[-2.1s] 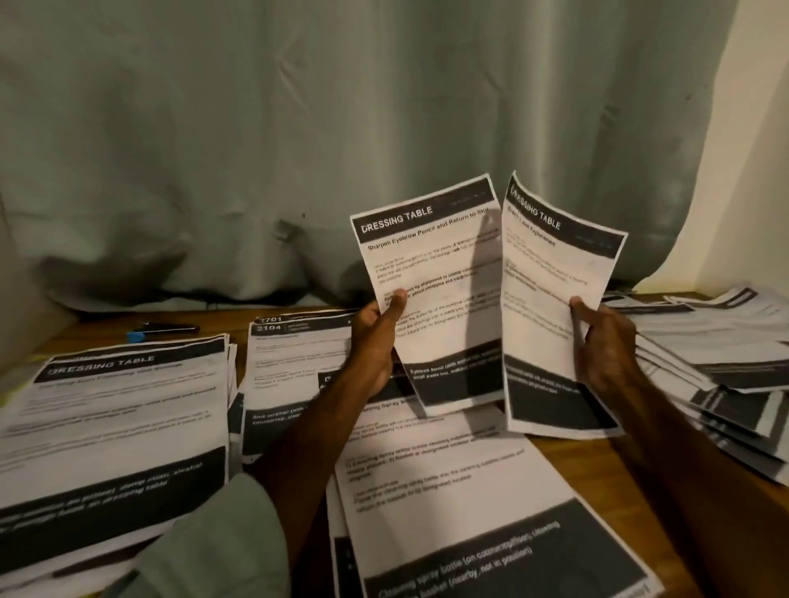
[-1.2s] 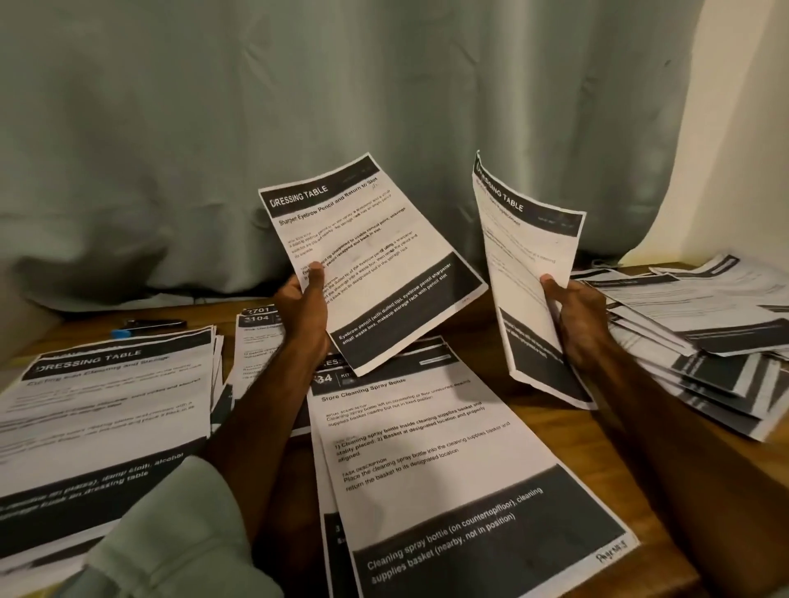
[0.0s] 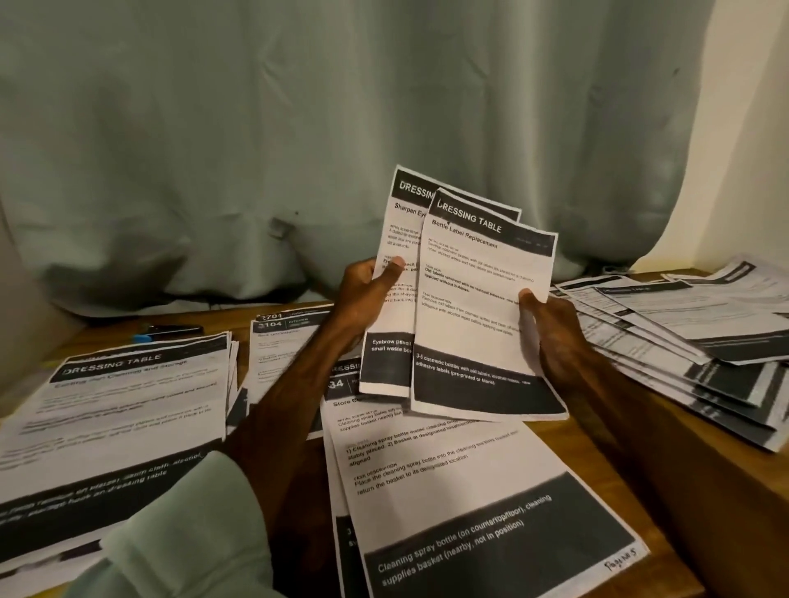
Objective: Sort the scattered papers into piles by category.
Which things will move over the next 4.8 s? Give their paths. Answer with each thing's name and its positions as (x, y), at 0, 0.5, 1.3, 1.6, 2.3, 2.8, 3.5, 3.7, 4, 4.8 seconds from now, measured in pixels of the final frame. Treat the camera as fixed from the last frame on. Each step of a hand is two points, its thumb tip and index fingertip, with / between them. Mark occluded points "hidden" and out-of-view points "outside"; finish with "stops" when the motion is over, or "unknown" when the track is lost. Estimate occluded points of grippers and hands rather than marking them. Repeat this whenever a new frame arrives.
Dressing Table eyebrow pencil sheet: (402, 274) (408, 290) hidden hidden hidden hidden hidden hidden hidden hidden
Dressing Table bottle label sheet: (481, 308) (482, 311) (357, 275) (307, 330) (331, 347) stops
Dressing Table compact powder sheet: (709, 318) (709, 318) (709, 318) (709, 318) (709, 318) (709, 318) (709, 318) (709, 318) (709, 318) (774, 317)
left hand: (402, 262)/(407, 270) (417, 267)/(431, 289) (305, 254)/(305, 260) (267, 322)/(258, 317) (301, 333)/(271, 312) (419, 340)/(422, 340) (500, 367)/(496, 362) (499, 367)/(494, 360) (500, 364)/(495, 358) (499, 356)/(490, 362)
right hand: (534, 282)/(528, 288) (518, 289)/(518, 294) (471, 304)/(466, 312) (451, 326)/(445, 333) (463, 347)/(447, 336) (525, 340)/(528, 334) (620, 332)/(646, 300) (637, 352)/(670, 314) (630, 352)/(665, 312) (600, 313)/(604, 291)

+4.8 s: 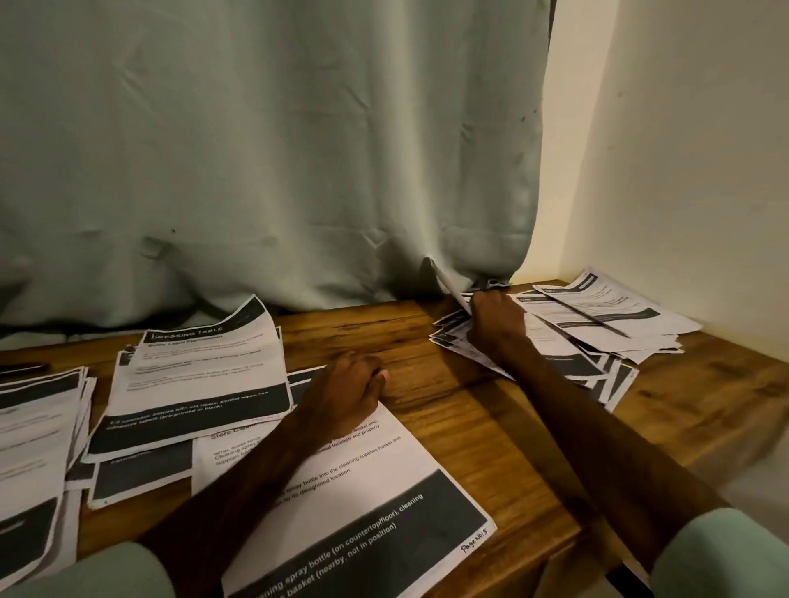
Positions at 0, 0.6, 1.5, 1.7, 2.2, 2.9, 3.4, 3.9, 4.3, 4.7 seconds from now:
Dressing Table compact powder sheet: (524, 330) (374, 358) (343, 337) (337, 339) (348, 337) (369, 339) (369, 345) (349, 341) (323, 364) (311, 370)
Prepare bedtime environment sheet: hidden (311, 312) (342, 225) (340, 226) (319, 232) (306, 254) (300, 257) (178, 208) (141, 199) (155, 213)
2437 instant coffee sheet: hidden (274, 313) (261, 281) (259, 278) (250, 269) (235, 262) (234, 257) (29, 223) (22, 249) (47, 266)
left hand: (385, 369)/(380, 375) (319, 358)/(324, 339) (306, 319)/(308, 304) (302, 314)/(305, 303) (297, 310)/(295, 298) (287, 308)/(284, 293) (285, 307)/(281, 291) (139, 249)/(127, 240) (101, 245)/(98, 244) (114, 259)/(116, 257)
right hand: (474, 323)/(477, 303) (302, 381)/(312, 380) (409, 315)/(410, 307) (406, 316)/(405, 308) (415, 314)/(419, 304) (421, 319)/(423, 310) (419, 319)/(422, 310) (411, 319)/(413, 315) (398, 320)/(398, 320) (385, 331)/(383, 330)

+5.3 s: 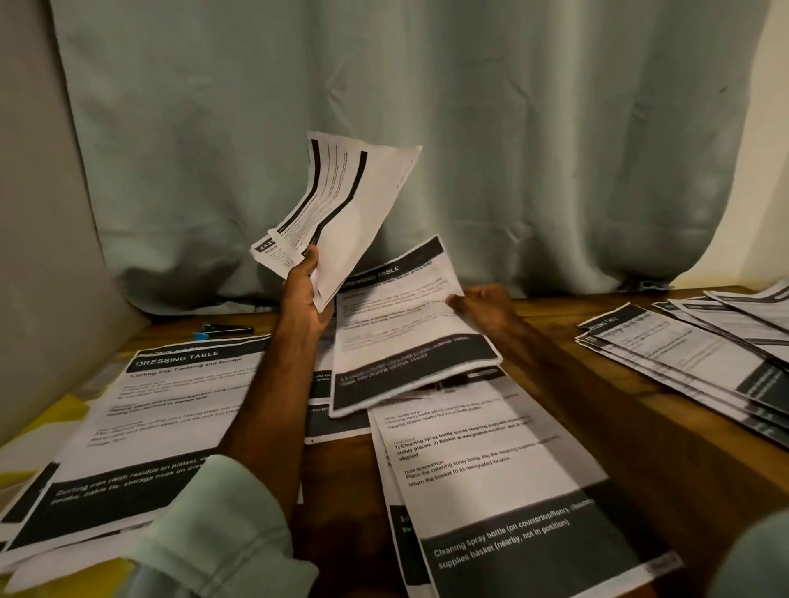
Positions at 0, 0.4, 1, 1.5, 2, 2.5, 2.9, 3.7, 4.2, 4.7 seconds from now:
Dressing Table compact powder sheet: (401, 330) (376, 341) (367, 352) stops
Prepare bedtime environment sheet: (345, 212) (346, 228) (466, 276) (493, 279) (491, 278) (539, 277) (522, 283) (678, 444) (697, 468) (687, 466)
2437 instant coffee sheet: (271, 253) (276, 268) (388, 242) (409, 245) (402, 242) (417, 264) (420, 286) hidden hidden hidden
left hand: (320, 248)/(322, 246) (320, 258)/(319, 257) (416, 270)/(413, 258) (441, 266)/(434, 257) (430, 271)/(418, 254) (409, 251)/(405, 254) (434, 254)/(436, 260) (531, 324)/(504, 334) (555, 375)/(554, 375) (561, 406)/(545, 391)
right hand: (446, 302)/(449, 308) (417, 309)/(423, 318) (547, 243)/(502, 266) (522, 282)/(529, 275) (528, 279)/(532, 270) (573, 271)/(577, 268) (558, 268)/(556, 271) (683, 396)/(702, 400) (660, 418)/(686, 373) (654, 424)/(688, 371)

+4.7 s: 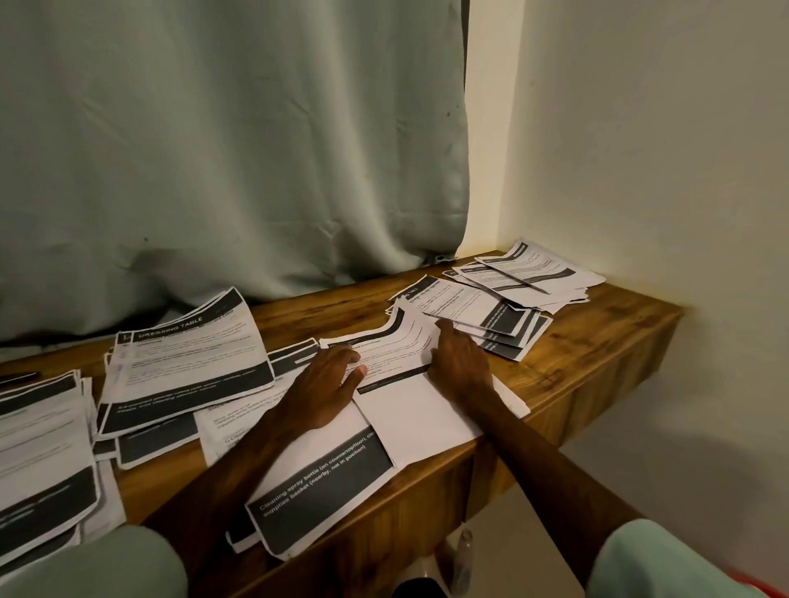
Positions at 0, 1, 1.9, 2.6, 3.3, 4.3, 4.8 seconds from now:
Store Cleaning Spray Bottle sheet: (296, 450) (296, 450) (296, 450) (297, 432) (264, 455) (275, 400) (275, 400)
left hand: (362, 368)/(357, 360) (356, 362)/(350, 358) (253, 502)/(188, 470) (247, 480)/(246, 450) (208, 487)/(191, 450) (435, 335)/(430, 321) (453, 351)/(449, 335)
right hand: (427, 363)/(443, 321) (424, 357)/(434, 320) (326, 431)/(336, 418) (354, 423)/(347, 407) (356, 416)/(350, 411) (458, 340)/(467, 313) (452, 340)/(460, 319)

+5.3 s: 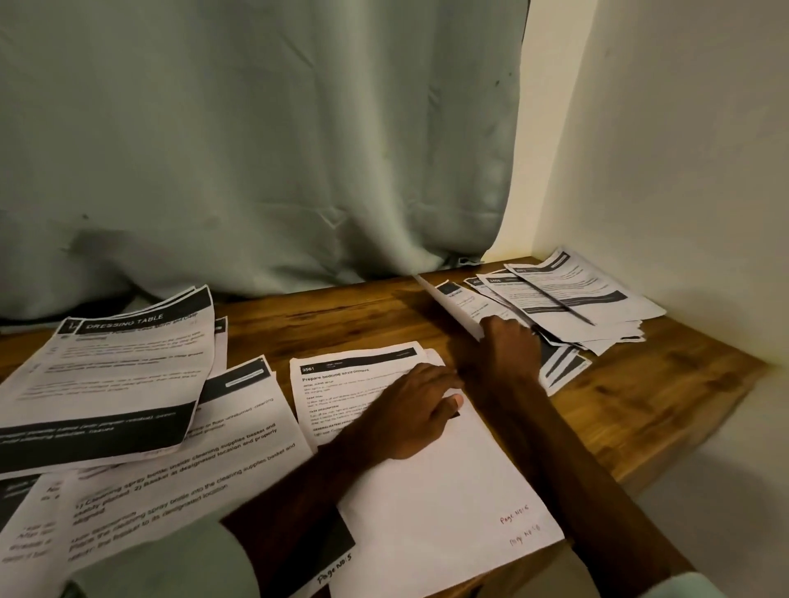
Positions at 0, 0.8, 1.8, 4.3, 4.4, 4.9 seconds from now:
Dressing Table skincare lotion sheet: (475, 314) (406, 330) (377, 334) (391, 319) (393, 319) (467, 272)
1670 Kitchen garlic sheet: hidden hidden (277, 351) (327, 367) (309, 358) (413, 274)
2762 Kitchen wall tiles sheet: hidden hidden hidden (259, 319) (277, 348) (330, 343)
left hand: (459, 392)/(462, 376) (382, 342)/(384, 327) (293, 333)/(291, 324) (288, 318)/(280, 318) (274, 312)/(279, 318) (268, 313)/(269, 319)
right hand: (466, 361)/(480, 330) (383, 365)/(383, 365) (404, 315)/(407, 308) (405, 308)/(404, 302) (414, 305)/(416, 298) (463, 290)/(462, 288)

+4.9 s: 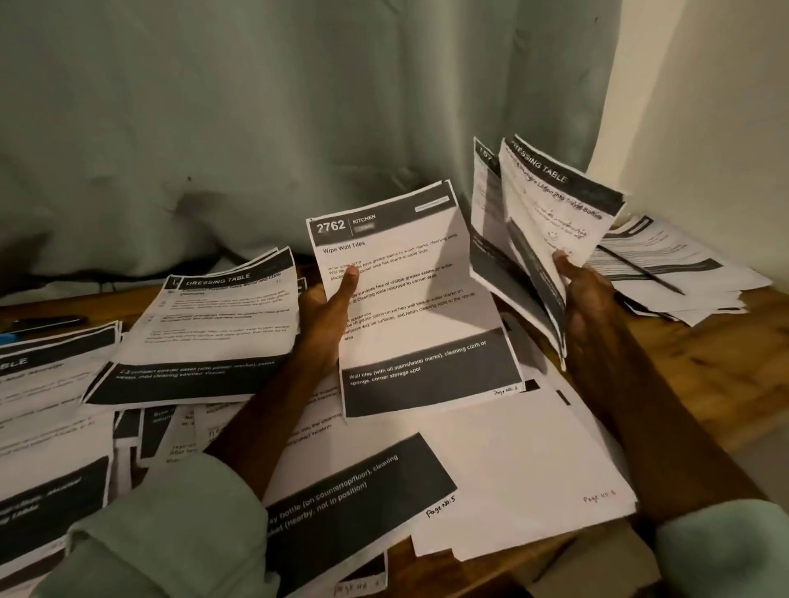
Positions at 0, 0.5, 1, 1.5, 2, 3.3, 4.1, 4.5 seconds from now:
Dressing Table skincare lotion sheet: (549, 234) (502, 248) (470, 265) (490, 265) (424, 295) (363, 428) (361, 470) (361, 460)
1670 Kitchen garlic sheet: (496, 234) (466, 329) (450, 374) (408, 325) (443, 404) (405, 572) outside (390, 580)
2762 Kitchen wall tiles sheet: (413, 302) (395, 322) (377, 364) (350, 358) (350, 356) outside (234, 594) (209, 575)
left hand: (354, 272)/(355, 277) (351, 266)/(367, 277) (385, 261)/(393, 284) (366, 277)/(360, 275) (349, 230)/(365, 261) (202, 569)/(146, 481) (205, 479)/(202, 487) (236, 502)/(210, 450)
right hand: (553, 251)/(548, 250) (523, 254)/(514, 249) (511, 260)/(506, 252) (514, 254)/(506, 256) (463, 271)/(460, 263) (408, 400)/(402, 370) (399, 444)/(400, 405) (414, 446)/(407, 408)

